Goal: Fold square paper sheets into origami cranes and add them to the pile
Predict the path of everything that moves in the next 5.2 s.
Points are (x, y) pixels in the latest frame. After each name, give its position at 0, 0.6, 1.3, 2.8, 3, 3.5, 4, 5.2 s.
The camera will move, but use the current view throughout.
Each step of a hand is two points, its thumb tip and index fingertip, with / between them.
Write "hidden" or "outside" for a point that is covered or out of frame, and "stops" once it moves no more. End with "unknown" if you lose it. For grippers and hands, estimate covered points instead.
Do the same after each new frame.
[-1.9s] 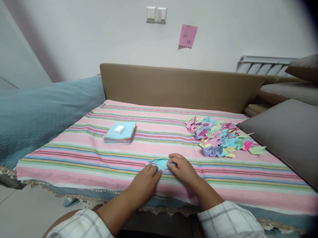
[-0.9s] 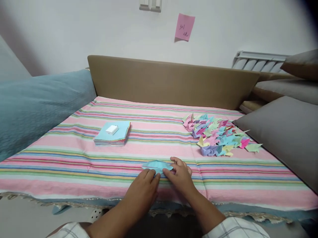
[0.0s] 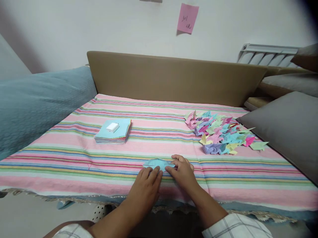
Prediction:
left hand: (158, 190)/(163, 172) (159, 190)/(164, 172) (159, 189)/(164, 173) (160, 192)/(167, 172) (160, 192)/(165, 173) (159, 192)/(162, 177) (162, 188)/(162, 169) (159, 175)/(160, 174)
right hand: (167, 167)/(168, 167) (169, 166)/(170, 166) (170, 166)/(169, 167) (173, 166)/(173, 165) (174, 165)/(173, 162) (175, 165)/(170, 162) (166, 173)/(167, 178) (167, 169)/(166, 171)

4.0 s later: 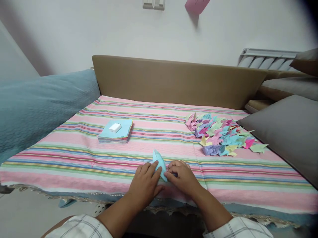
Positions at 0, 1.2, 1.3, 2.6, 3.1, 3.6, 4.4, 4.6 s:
left hand: (162, 187)/(162, 169) (159, 174)/(160, 173) (159, 174)/(159, 174) (155, 173)/(161, 169) (162, 179)/(168, 175) (151, 179)/(159, 174) (142, 175)/(147, 177) (158, 184)/(167, 176)
right hand: (166, 172)/(167, 177) (167, 168)/(166, 171) stops

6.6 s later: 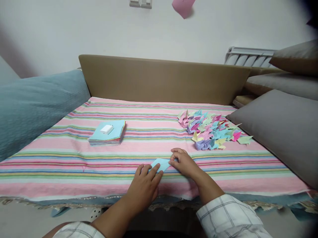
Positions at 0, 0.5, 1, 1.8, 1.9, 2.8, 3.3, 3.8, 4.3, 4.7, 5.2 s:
left hand: (159, 186)/(163, 173) (159, 187)/(164, 173) (158, 186)/(164, 172) (159, 186)/(164, 173) (158, 186)/(164, 172) (146, 186)/(147, 174) (155, 181)/(159, 172) (158, 189)/(164, 172) stops
right hand: (170, 162)/(171, 163) (178, 159)/(172, 160) (171, 169)/(163, 169) (177, 162)/(171, 161) (168, 167)/(164, 166) (163, 170)/(163, 170) (161, 171)/(163, 168) (170, 165)/(169, 163) (172, 163)/(165, 161) (163, 166)/(156, 161) (166, 165)/(159, 159)

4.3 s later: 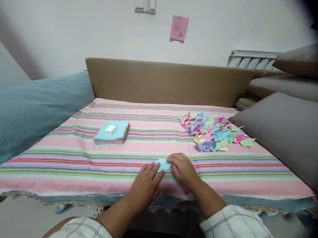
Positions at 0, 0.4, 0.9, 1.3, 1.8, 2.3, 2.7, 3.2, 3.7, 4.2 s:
left hand: (160, 189)/(165, 172) (160, 188)/(165, 171) (160, 188)/(165, 171) (160, 188)/(165, 171) (160, 188)/(165, 171) (159, 188)/(165, 171) (159, 188)/(164, 171) (148, 185)/(153, 173) (148, 171)/(152, 166) (152, 167)/(154, 168)
right hand: (173, 163)/(167, 161) (165, 166)/(158, 161) (168, 165)/(161, 159) (182, 161)/(175, 158) (180, 165)/(172, 164) (165, 165)/(160, 162) (165, 165)/(160, 162) (165, 166)/(160, 162) (165, 166)/(160, 162) (168, 168)/(164, 161)

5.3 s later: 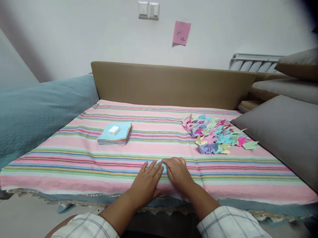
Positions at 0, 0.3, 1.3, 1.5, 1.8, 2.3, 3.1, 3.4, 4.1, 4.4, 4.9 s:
left hand: (163, 193)/(165, 169) (163, 192)/(166, 169) (162, 192)/(166, 169) (161, 191)/(165, 168) (160, 191)/(165, 169) (160, 190)/(165, 168) (150, 190)/(157, 169) (145, 185)/(150, 168) (162, 172)/(160, 171) (161, 171)/(159, 171) (160, 168)/(158, 170)
right hand: (168, 167)/(161, 162) (169, 167)/(161, 159) (175, 181)/(171, 160) (172, 194)/(165, 168) (177, 186)/(171, 167) (168, 168)/(162, 164) (167, 168)/(161, 165) (167, 169)/(161, 165) (167, 172)/(164, 168) (167, 172)/(165, 169) (166, 168)/(166, 171)

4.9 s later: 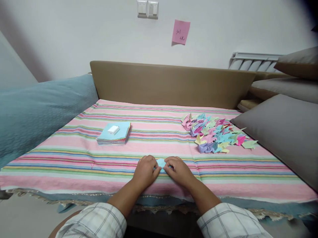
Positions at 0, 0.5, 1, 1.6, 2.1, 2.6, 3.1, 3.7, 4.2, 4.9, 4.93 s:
left hand: (160, 167)/(157, 169) (156, 167)/(158, 166) (157, 168)/(165, 167) (157, 172)/(160, 171) (155, 172)/(157, 171) (167, 187)/(162, 164) (152, 171)/(161, 164) (154, 172)/(161, 166) (157, 173)/(154, 172) (156, 169)/(154, 171) (156, 169)/(154, 171)
right hand: (165, 167)/(166, 170) (166, 166)/(165, 167) (168, 166)/(165, 166) (168, 167)/(164, 166) (167, 167)/(164, 166) (170, 172)/(162, 168) (167, 174)/(161, 170) (163, 173)/(161, 171) (163, 172)/(163, 171) (163, 169)/(163, 170) (163, 169)/(163, 170)

